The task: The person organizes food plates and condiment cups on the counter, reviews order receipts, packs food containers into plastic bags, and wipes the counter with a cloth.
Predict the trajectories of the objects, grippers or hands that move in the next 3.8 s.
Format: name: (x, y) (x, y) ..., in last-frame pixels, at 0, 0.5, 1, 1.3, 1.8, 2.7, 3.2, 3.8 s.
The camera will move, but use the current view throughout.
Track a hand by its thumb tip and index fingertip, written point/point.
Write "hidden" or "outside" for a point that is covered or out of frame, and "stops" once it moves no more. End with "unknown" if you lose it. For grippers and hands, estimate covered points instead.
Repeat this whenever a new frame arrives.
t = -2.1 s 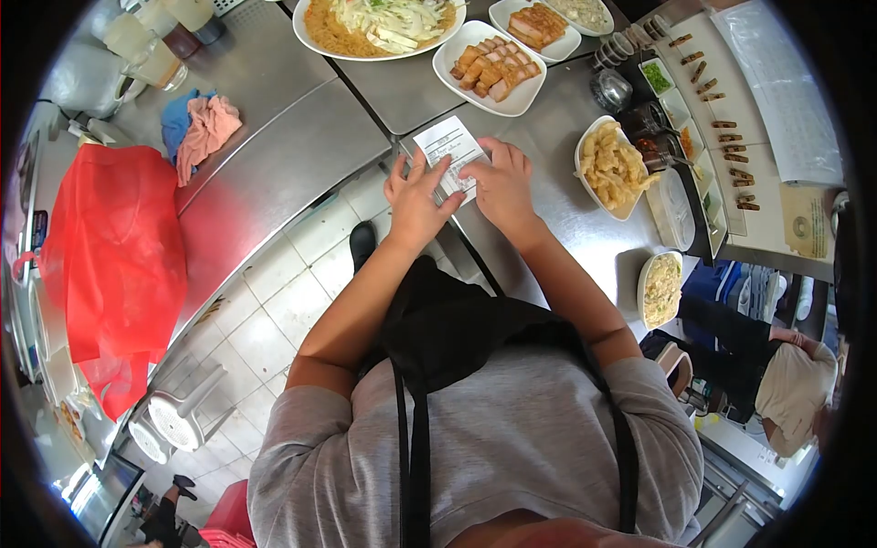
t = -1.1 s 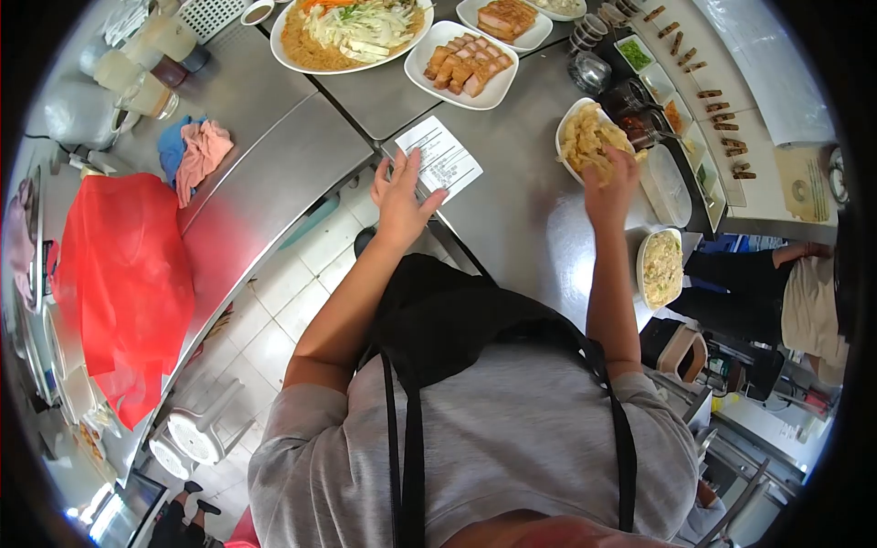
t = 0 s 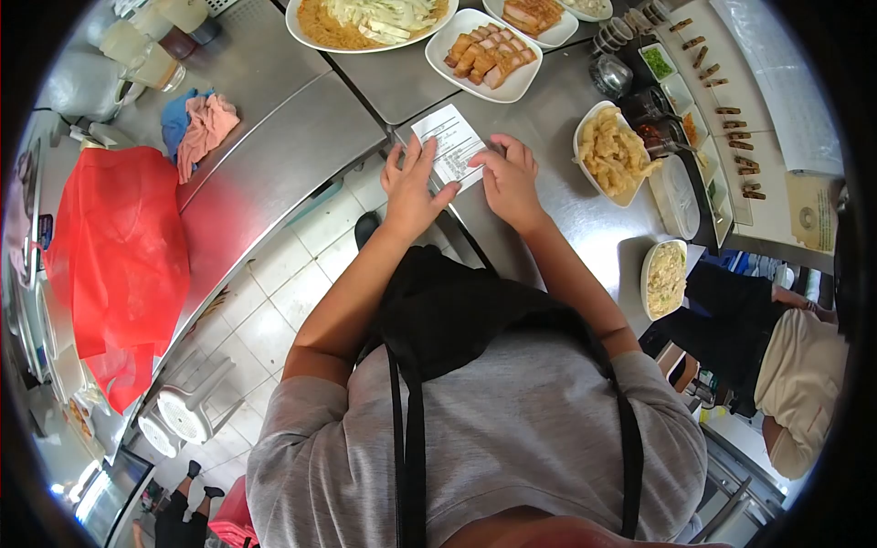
white paper order receipt: (449, 145) (453, 147) (452, 144) (454, 91) hidden hidden hidden hidden
left hand: (453, 189)/(432, 142) (455, 190)/(431, 142) (450, 187)/(434, 143) (409, 128)/(436, 98) unknown
right hand: (488, 169)/(476, 165) (504, 163)/(496, 161) (491, 165)/(482, 156) (518, 155)/(517, 144) (524, 159)/(528, 150) (506, 156)/(519, 152) (522, 154)/(524, 146) (411, 159)/(410, 136)

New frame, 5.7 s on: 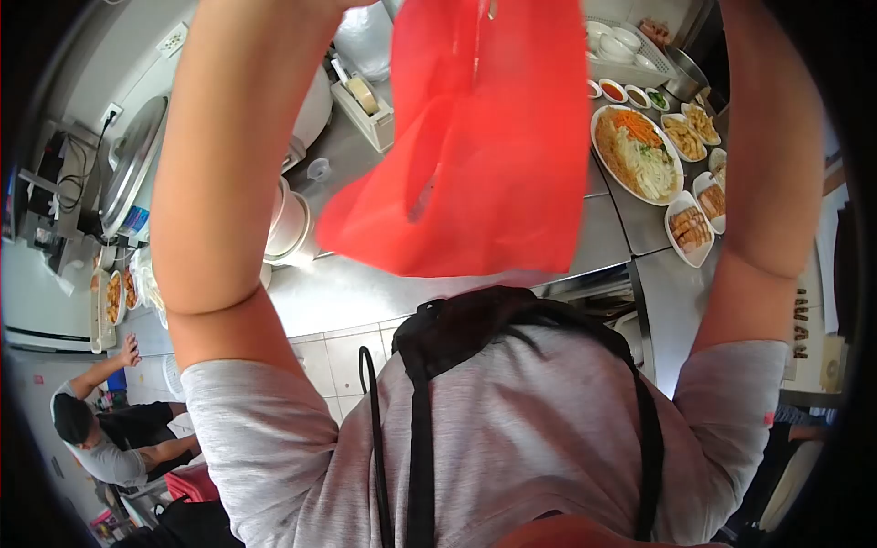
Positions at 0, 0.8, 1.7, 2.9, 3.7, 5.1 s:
filled red tote bag: hidden (370, 93) (494, 96) (445, 130) stops
blue and pink cloths: hidden (540, 152) (625, 245) hidden hidden (626, 250)

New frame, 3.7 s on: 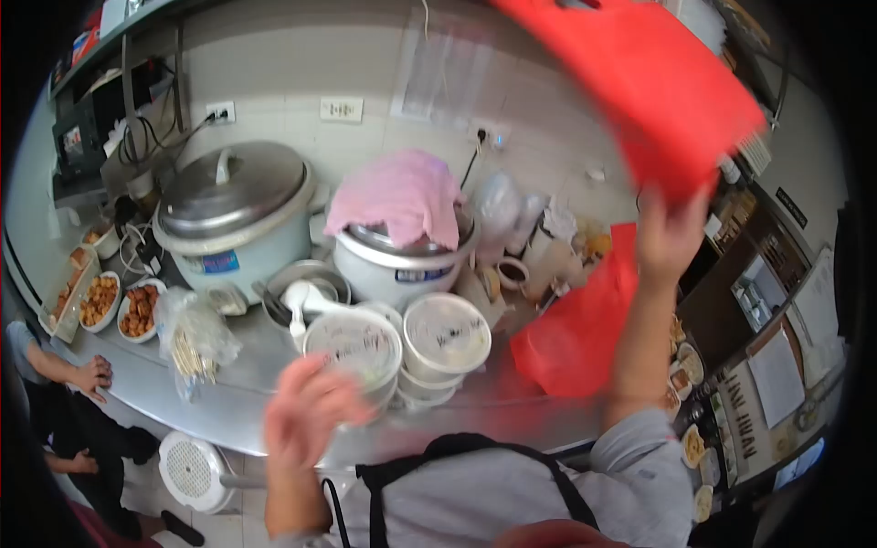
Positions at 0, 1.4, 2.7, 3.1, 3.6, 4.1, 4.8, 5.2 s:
folded red tote bag: (671, 103) (441, 523) outside (296, 514) hidden outside hidden hidden
red tote bag: hidden outside outside (178, 506) (269, 371) (261, 362) (216, 380) (212, 428)
left hand: (254, 408)/(319, 356) outside outside (299, 501)/(278, 486) (286, 407)/(277, 394) (289, 404)/(273, 387) (239, 415)/(241, 406) (241, 467)/(251, 463)
right hand: (655, 177)/(676, 151) (456, 525)/(457, 515) outside/(289, 523) (303, 502)/(285, 487) unknown

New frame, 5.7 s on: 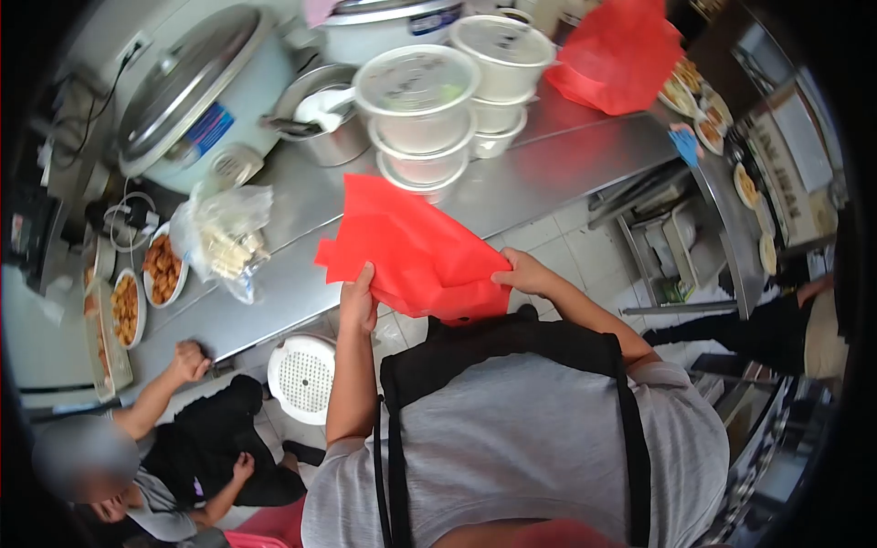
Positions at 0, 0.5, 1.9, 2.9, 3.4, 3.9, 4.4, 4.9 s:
red tote bag: (411, 253) (603, 217) (653, 166) (661, 144) (639, 172) (639, 216) (669, 208) (674, 199)
left hand: (367, 261)/(369, 249) (559, 221)/(548, 213) (656, 173)/(652, 166) (624, 143)/(613, 129) (612, 183)/(594, 175) (670, 207)/(658, 205) (647, 248)/(639, 239) (646, 205)/(641, 183)
right hand: (494, 278)/(492, 265) (659, 224)/(653, 222) (671, 172)/(650, 168) (702, 141)/(696, 134) (670, 153)/(657, 150) (658, 220)/(648, 212) (665, 130)/(667, 121) (688, 163)/(685, 152)

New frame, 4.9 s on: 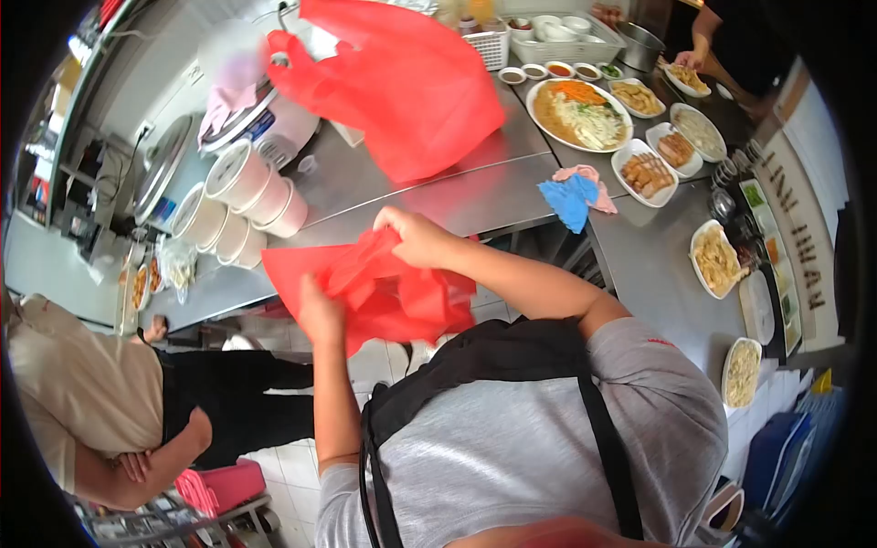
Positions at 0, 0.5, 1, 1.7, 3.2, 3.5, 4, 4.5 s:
red tote bag: (373, 290) (424, 237) (428, 269) (353, 280) (269, 193) (260, 202) (285, 238) (272, 221)
white lidded food tub: (237, 173) (237, 173) (237, 173) (237, 173) (314, 231) (309, 223) (300, 209) (292, 194)
left hand: (330, 294)/(312, 272) (396, 328)/(397, 305) (310, 312)/(322, 296) (279, 339)/(288, 323) (229, 203)/(248, 193) (167, 176)/(182, 161) (189, 298)/(207, 268) (234, 254)/(252, 242)
right hand: (393, 243)/(380, 229) (510, 146)/(512, 136) (502, 234)/(496, 221) (453, 215)/(429, 214) (338, 217)/(319, 198) (346, 216)/(332, 211) (369, 155)/(367, 150) (236, 157)/(241, 158)

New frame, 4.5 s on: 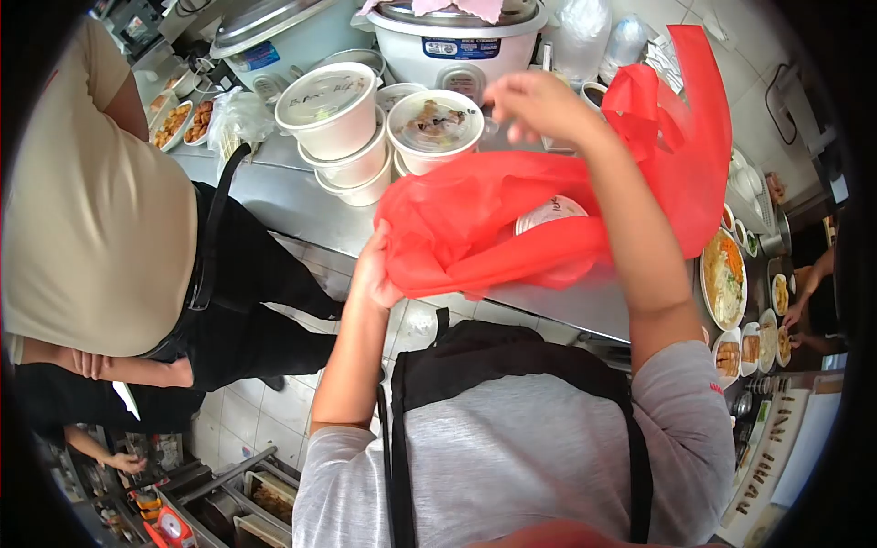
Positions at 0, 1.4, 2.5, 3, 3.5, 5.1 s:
red tote bag: (486, 226) (491, 239) (483, 207) (471, 219) (508, 222) (513, 219)
white lidded food tub: (327, 108) (327, 108) (473, 226) stops
white lidded food tub: (408, 167) (408, 167) (408, 167) (408, 167) (499, 78) (580, 218)
white lidded food tub: (349, 160) (349, 160) (349, 160) (349, 160) (349, 160) (345, 137)
left hand: (384, 216)/(415, 211) (413, 230)/(435, 224) (368, 186)/(394, 181) (428, 232)/(425, 202) (425, 208)/(390, 155) (326, 134)/(315, 147)
right hand: (497, 100)/(490, 100) (433, 92)/(439, 106) (518, 216)/(506, 200) (468, 131)/(478, 128) (545, 66)/(536, 60) (558, 181)/(534, 158)

